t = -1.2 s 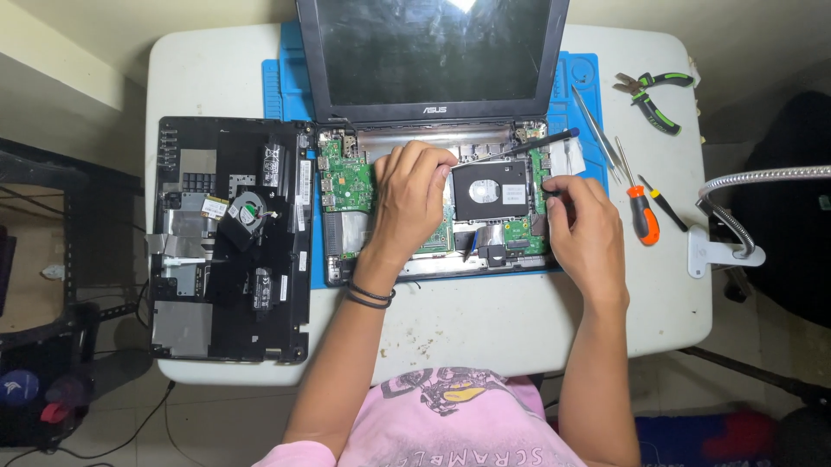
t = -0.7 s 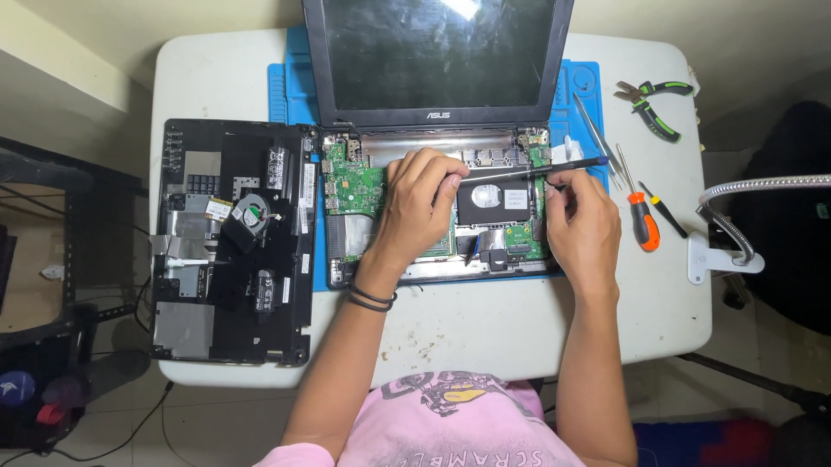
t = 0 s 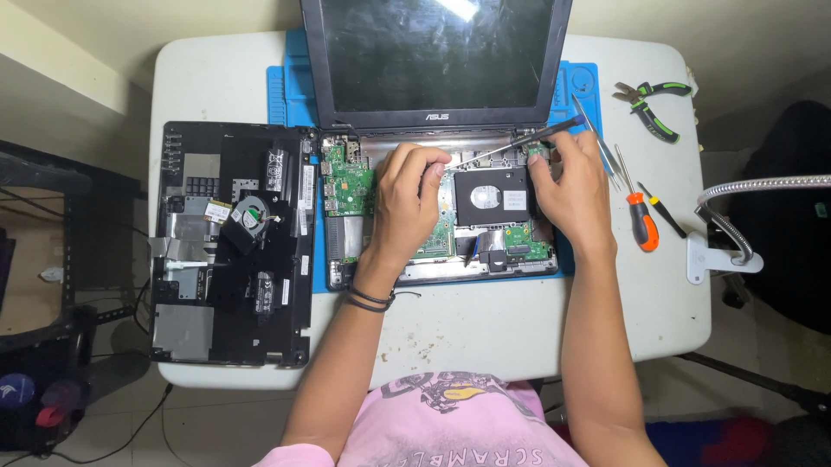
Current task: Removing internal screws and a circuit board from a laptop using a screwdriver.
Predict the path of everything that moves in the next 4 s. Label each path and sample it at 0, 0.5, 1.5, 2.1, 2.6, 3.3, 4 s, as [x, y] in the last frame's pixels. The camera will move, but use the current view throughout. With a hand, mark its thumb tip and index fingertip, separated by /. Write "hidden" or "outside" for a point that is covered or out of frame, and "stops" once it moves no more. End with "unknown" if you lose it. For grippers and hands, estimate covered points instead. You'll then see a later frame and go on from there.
long screwdriver with black and blue handle: [522, 141] [517, 134] [501, 169] stops
green L-shaped circuit board with ribbon cable: [540, 218] [541, 213] [530, 201] [526, 177] [456, 196] [436, 187] [436, 191]
left hand: [437, 162]/[448, 161] [432, 158]/[444, 158] [447, 185]/[450, 176] [425, 174]/[433, 150] [434, 173]/[418, 115] [419, 168]/[404, 110] [431, 175]/[425, 117]
right hand: [539, 159]/[545, 140] [545, 146]/[546, 136] [573, 125]/[581, 115] [619, 137]/[623, 133] [442, 285]/[450, 288] [455, 176]/[450, 167] [453, 162]/[430, 156]

